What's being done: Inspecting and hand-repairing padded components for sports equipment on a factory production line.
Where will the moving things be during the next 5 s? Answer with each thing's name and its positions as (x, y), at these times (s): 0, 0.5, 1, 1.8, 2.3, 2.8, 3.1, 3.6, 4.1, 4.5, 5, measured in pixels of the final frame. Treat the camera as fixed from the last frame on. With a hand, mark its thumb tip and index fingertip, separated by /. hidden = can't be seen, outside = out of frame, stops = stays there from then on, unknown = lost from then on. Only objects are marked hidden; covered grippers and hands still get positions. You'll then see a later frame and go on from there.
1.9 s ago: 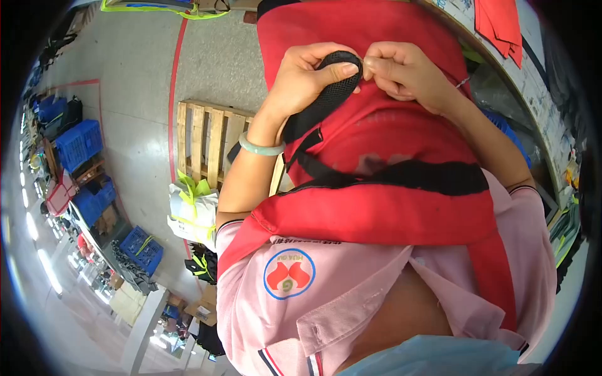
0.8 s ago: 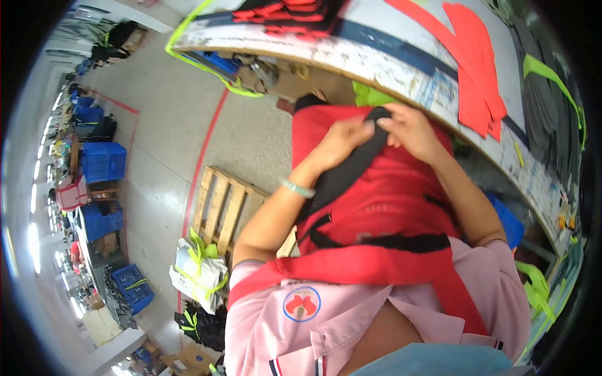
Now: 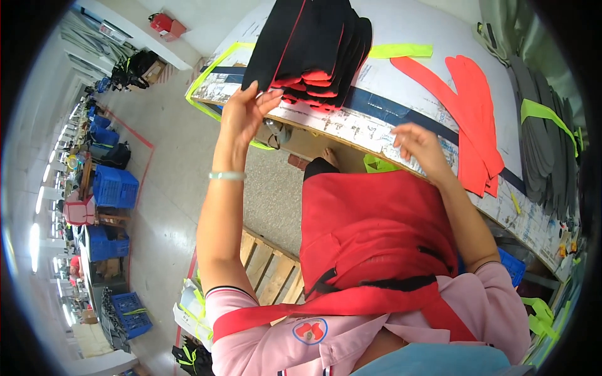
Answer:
black padded mesh strap: (273, 42) (301, 41) (301, 41) (301, 41) (301, 41) hidden hidden hidden hidden hidden hidden
red and black fabric sleeve: (449, 100) (465, 110) (435, 156) (437, 181) (421, 182) (335, 224) (324, 224) (328, 210) (363, 213) (353, 221) (364, 210)
gray foam insert strip: hidden hidden hidden hidden (499, 173) (404, 222) (398, 223) (401, 220) (399, 228) (398, 232) (400, 225)
left hand: (252, 86)/(258, 84) (281, 117)/(291, 121) (382, 132)/(399, 139) (378, 126)/(383, 126) (348, 122)/(361, 118) (326, 165)/(341, 156) (328, 170)/(345, 160) (333, 171)/(351, 165) (350, 201)/(360, 195) (345, 201)/(356, 196) (345, 194)/(348, 190)
right hand: (402, 135)/(394, 131) (480, 135)/(482, 112) (451, 214)/(448, 192) (564, 175)/(567, 173) (481, 164)/(493, 143) (350, 173)/(356, 159) (347, 171)/(354, 161) (354, 180)/(357, 180) (350, 210)/(355, 195) (347, 211)/(350, 200) (360, 202)/(359, 195)

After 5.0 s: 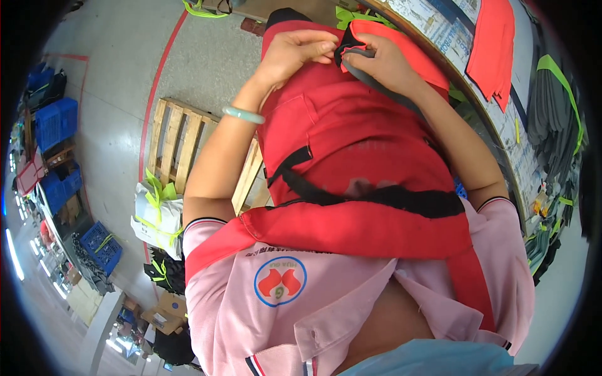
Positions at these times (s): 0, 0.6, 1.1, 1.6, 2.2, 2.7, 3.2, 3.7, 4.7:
red and black fabric sleeve: (403, 45) (416, 49) (223, 6) (269, 28) (276, 27) (274, 30) (272, 30) (264, 26) (248, 26)
gray foam insert strip: (400, 100) (400, 90) (382, 82) (397, 114) (388, 99) (385, 108) (384, 96) (378, 89) (363, 64)
left hand: (330, 43)/(333, 40) (345, 49)/(352, 56) outside (298, 20)/(309, 16) (299, 14)/(312, 16) (295, 23)/(311, 22) (309, 19)/(317, 20) (322, 23)/(325, 21) (305, 16)/(309, 21)
right hand: (350, 57)/(346, 51) (353, 36)/(357, 27) outside (332, 80)/(310, 51) (330, 68)/(308, 39) (341, 80)/(328, 63) (331, 60)/(315, 44) (332, 62)/(320, 45) (327, 52)/(307, 35)

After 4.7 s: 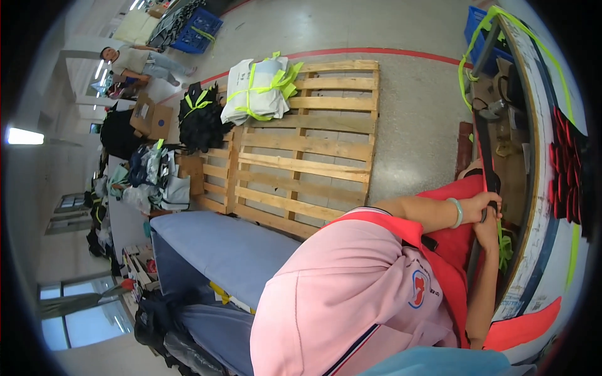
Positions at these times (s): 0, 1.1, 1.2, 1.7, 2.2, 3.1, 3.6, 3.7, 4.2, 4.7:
red and black fabric sleeve: (485, 155) (491, 160) (496, 167) (494, 179) (494, 172) (496, 181) (494, 182) (492, 175) (495, 180) (494, 192)
gray foam insert strip: (475, 252) (466, 264) (462, 273) (457, 280) (464, 266) (462, 273) (459, 277) (463, 262) (462, 263) (472, 239)
right hand: (478, 223)/(485, 202) (475, 225)/(479, 219) (471, 230)/(478, 220) (467, 242)/(476, 229) (475, 225)/(484, 208) (469, 237)/(481, 216) (467, 242)/(485, 216) (470, 232)/(484, 207) (470, 235)/(480, 213) (467, 245)/(483, 222)

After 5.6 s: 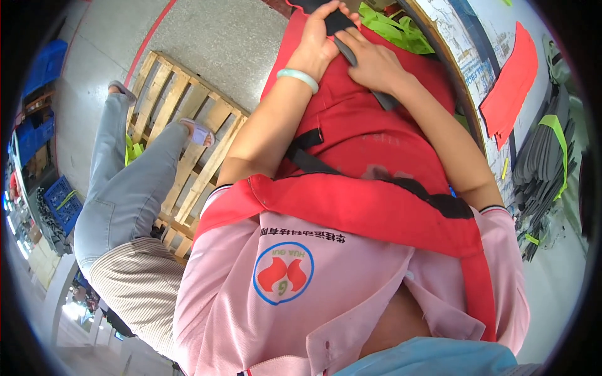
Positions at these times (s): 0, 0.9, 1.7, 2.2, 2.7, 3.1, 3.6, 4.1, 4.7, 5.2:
red and black fabric sleeve: (320, 6) (323, 2) (322, 3) (334, 8) (332, 11) (334, 12) (328, 9) (319, 0) outside (483, 21)
gray foam insert strip: (352, 58) (353, 53) (345, 43) (360, 55) (356, 59) (362, 60) (348, 47) (335, 36) hidden hidden
left hand: (331, 3)/(342, 9) (348, 8)/(351, 12) (344, 5)/(352, 10) (354, 8)/(363, 15) (342, 7)/(347, 9) (344, 8)/(353, 13) (343, 11)/(348, 10) (338, 9)/(347, 10) (366, 48)/(379, 50) (376, 77)/(382, 102)
right hand: (354, 68)/(338, 36) (356, 62)/(343, 37) (352, 53)/(340, 32) (368, 72)/(352, 41) (362, 74)/(349, 47) (374, 58)/(353, 43) (362, 59)/(351, 43) (350, 39)/(343, 35) (363, 27)/(343, 16) unknown

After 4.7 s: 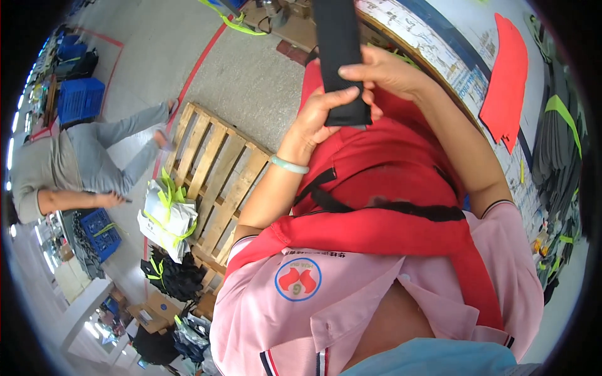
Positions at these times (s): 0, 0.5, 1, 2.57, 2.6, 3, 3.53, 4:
red and black fabric sleeve: (339, 42) (439, 26) (385, 55) (278, 51) (278, 49) (276, 55) outside (352, 65)
left hand: (353, 89)/(366, 87) (367, 113)/(378, 134) (360, 91)/(369, 90) (356, 100)/(356, 90) (358, 101)/(357, 90) (362, 122)/(364, 124) outside (351, 36)/(344, 33)
right hand: (344, 72)/(330, 65) outside outside (353, 86)/(359, 88) (350, 86)/(357, 87) (372, 89)/(372, 86) outside (359, 40)/(356, 45)

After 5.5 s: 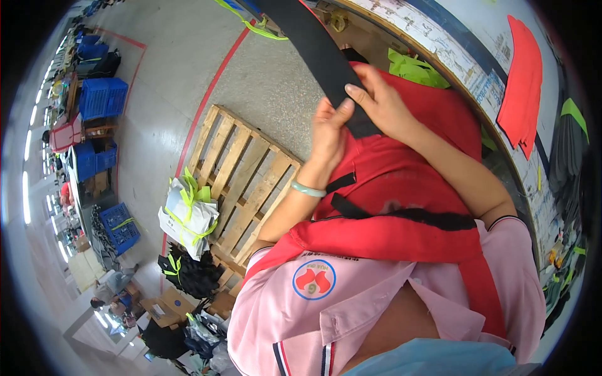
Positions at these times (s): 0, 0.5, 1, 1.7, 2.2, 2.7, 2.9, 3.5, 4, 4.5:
red and black fabric sleeve: (315, 47) (302, 91) (302, 93) (318, 137) (335, 164) (351, 156) (368, 143) (384, 140) (374, 142) (361, 136)
small metal needle: hidden hidden hidden hidden hidden hidden hidden hidden (438, 113) (410, 106)
left hand: (349, 101)/(346, 94) (284, 59)/(291, 57) (273, 60)/(277, 60) (357, 102)/(357, 102) (384, 117)/(384, 120) (398, 122)/(396, 125) (409, 119)/(408, 119) (419, 110)/(422, 107) (410, 108)/(413, 105) (397, 113)/(402, 107)
right hand: (351, 89)/(356, 81) (349, 130)/(357, 130) (353, 135)/(362, 135) (363, 57)/(353, 45) (370, 96)/(379, 103) (377, 99)/(392, 108) (407, 73)/(405, 93) (532, 159)/(532, 162) (449, 123)/(439, 120) (421, 112)/(419, 115)

